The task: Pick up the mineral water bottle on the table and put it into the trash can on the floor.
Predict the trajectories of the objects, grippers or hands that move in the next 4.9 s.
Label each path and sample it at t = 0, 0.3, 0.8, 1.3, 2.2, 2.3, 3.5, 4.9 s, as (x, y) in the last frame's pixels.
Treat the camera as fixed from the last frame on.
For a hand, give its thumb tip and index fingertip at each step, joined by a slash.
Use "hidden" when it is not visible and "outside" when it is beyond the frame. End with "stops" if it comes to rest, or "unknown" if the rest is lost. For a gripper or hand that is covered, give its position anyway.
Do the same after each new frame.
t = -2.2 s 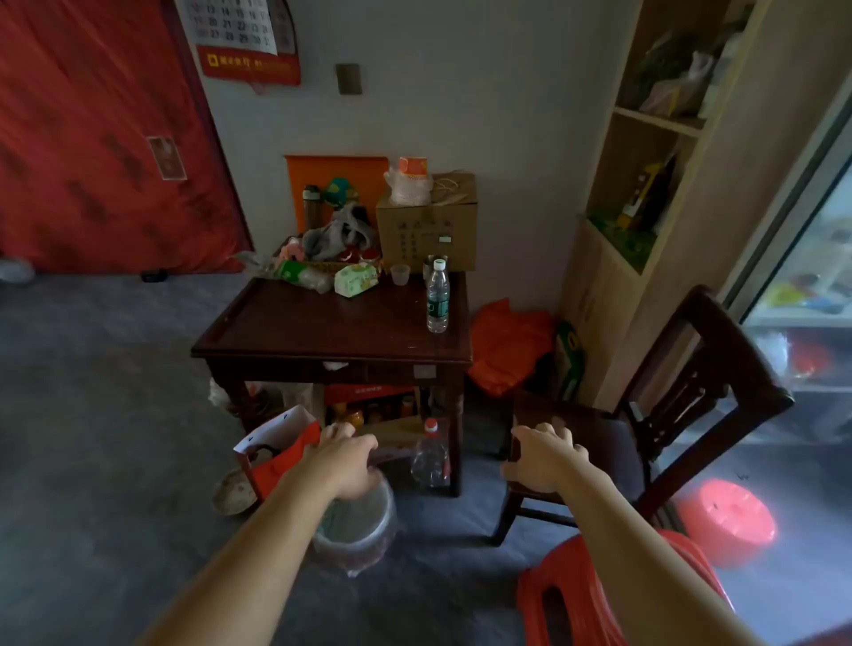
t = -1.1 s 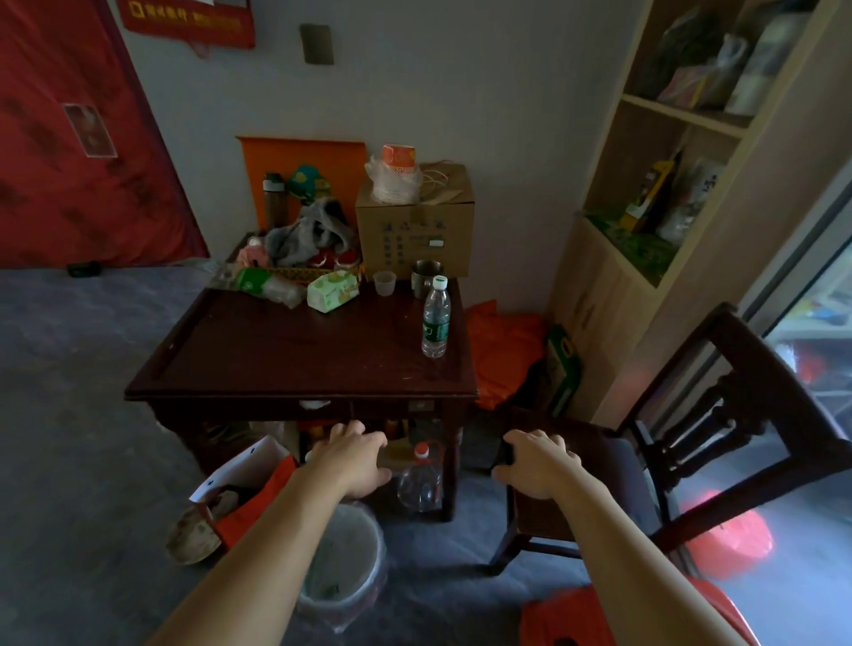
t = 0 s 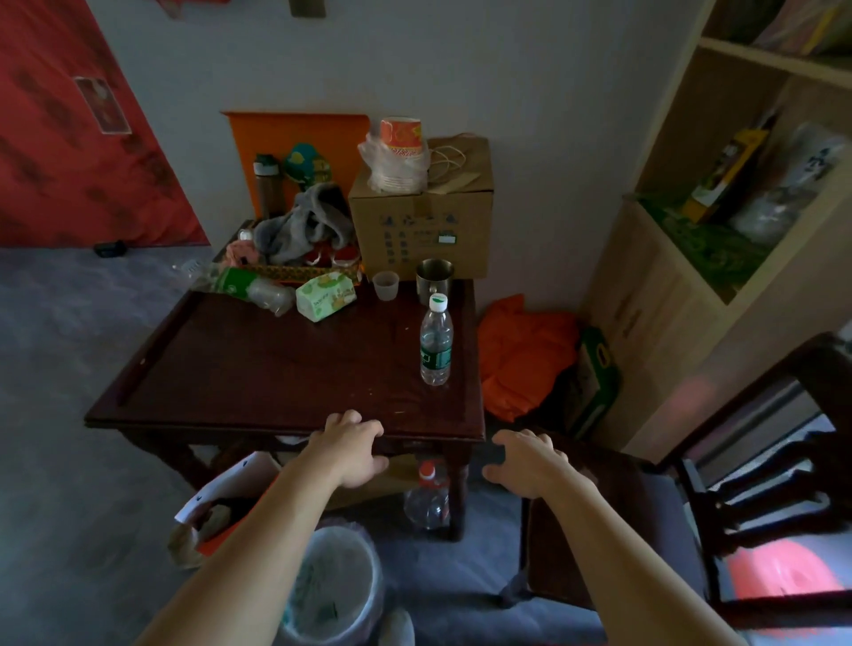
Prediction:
clear water bottle with green label and white cap: (437, 342) (437, 342) (437, 342) (437, 342) (432, 335) (432, 332) (469, 377) (396, 541)
left hand: (390, 454)/(383, 425) (383, 408)/(380, 386) (383, 378)/(381, 357) (416, 346)/(405, 317) (430, 354)/(416, 323) (429, 353)/(416, 322) (464, 420)/(440, 367) (361, 623)/(353, 504)
right hand: (485, 467)/(493, 441) (466, 415)/(476, 399) (452, 386)/(467, 372) (453, 371)/(468, 350) (418, 368)/(428, 339) (418, 367)/(429, 336) (447, 418)/(463, 383) (369, 599)/(399, 538)

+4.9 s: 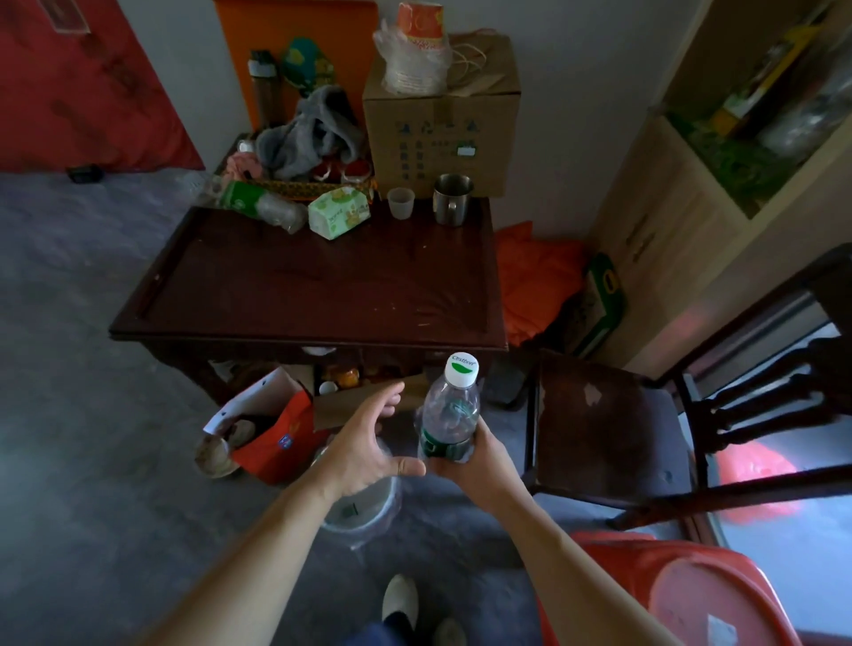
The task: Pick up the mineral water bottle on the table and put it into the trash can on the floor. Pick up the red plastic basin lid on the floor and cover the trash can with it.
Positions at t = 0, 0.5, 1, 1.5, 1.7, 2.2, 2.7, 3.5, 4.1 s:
clear water bottle with green label and white cap: (451, 412) (385, 433) (281, 471) (338, 465) (345, 466) (351, 476) stops
left hand: (430, 469)/(404, 385) (331, 500)/(323, 406) (188, 504)/(212, 426) (290, 490)/(293, 441) (317, 487)/(314, 446) (334, 483)/(329, 455) (331, 474)/(329, 451) (303, 503)/(304, 476) (190, 526)/(206, 464)
right hand: (425, 462)/(446, 416) (353, 487)/(388, 432) (245, 525)/(288, 471) (320, 499)/(340, 467) (329, 495)/(345, 470) (342, 501)/(357, 485) (354, 493)/(370, 483) (344, 507)/(356, 486) (321, 533)/(338, 498)

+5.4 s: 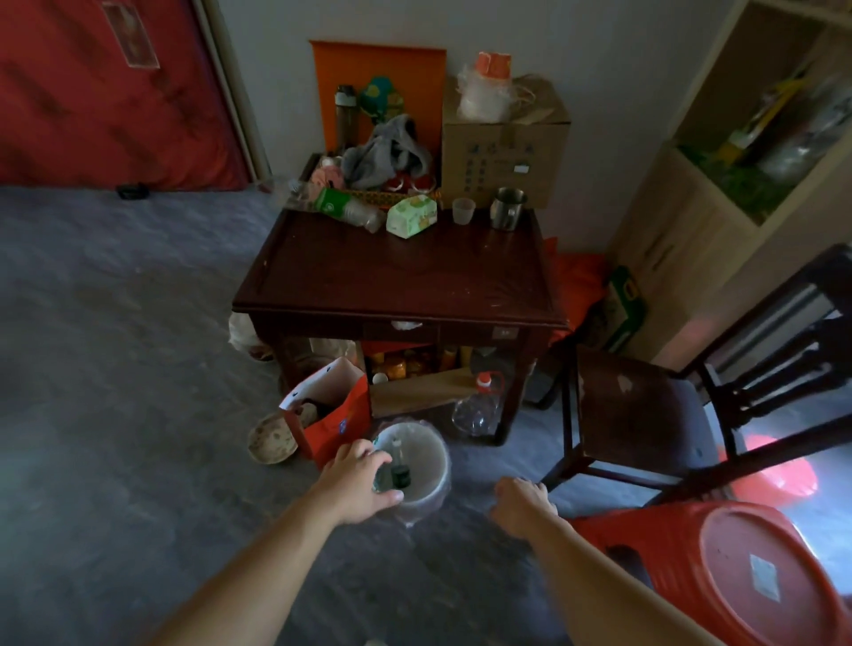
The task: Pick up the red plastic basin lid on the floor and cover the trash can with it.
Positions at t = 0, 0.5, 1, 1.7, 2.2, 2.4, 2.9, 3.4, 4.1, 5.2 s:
round red plastic lid with white sticker: (756, 570) (756, 570) (756, 570) (756, 570) (756, 570) (756, 570) (758, 581) (771, 576) (770, 580) (574, 486)
left hand: (405, 489)/(392, 453) (533, 515)/(502, 478) (564, 548)/(532, 512) (709, 577)/(664, 542) outside/(798, 559) outside/(777, 564) (761, 606)/(721, 577) (768, 592)/(730, 562) (757, 600)/(665, 561) (554, 489)/(501, 462)
right hand: (496, 506)/(497, 496) (614, 534)/(604, 518) (645, 582)/(629, 563) (764, 578)/(728, 562) outside outside (836, 645)/outside (846, 635)/(839, 637) outside/(826, 598) (645, 509)/(626, 496)

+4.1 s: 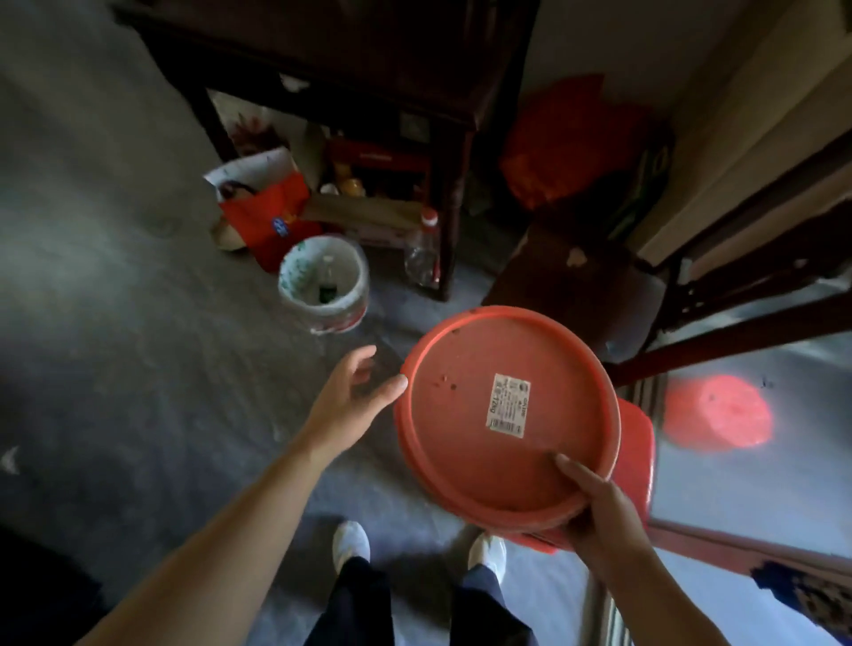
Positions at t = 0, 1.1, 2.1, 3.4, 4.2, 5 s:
round red plastic lid with white sticker: (507, 416) (276, 220) (161, 114) (321, 266) (319, 273) (320, 275)
left hand: (404, 382)/(380, 348) (123, 139)/(167, 150) (29, 6)/(106, 48) (287, 220)/(300, 216) (288, 227)/(297, 226) (303, 243)/(304, 235)
right hand: (547, 464)/(550, 446) (315, 251)/(331, 251) (171, 127)/(206, 134) (336, 273)/(345, 276) (336, 287)/(345, 293) (313, 279)/(329, 254)

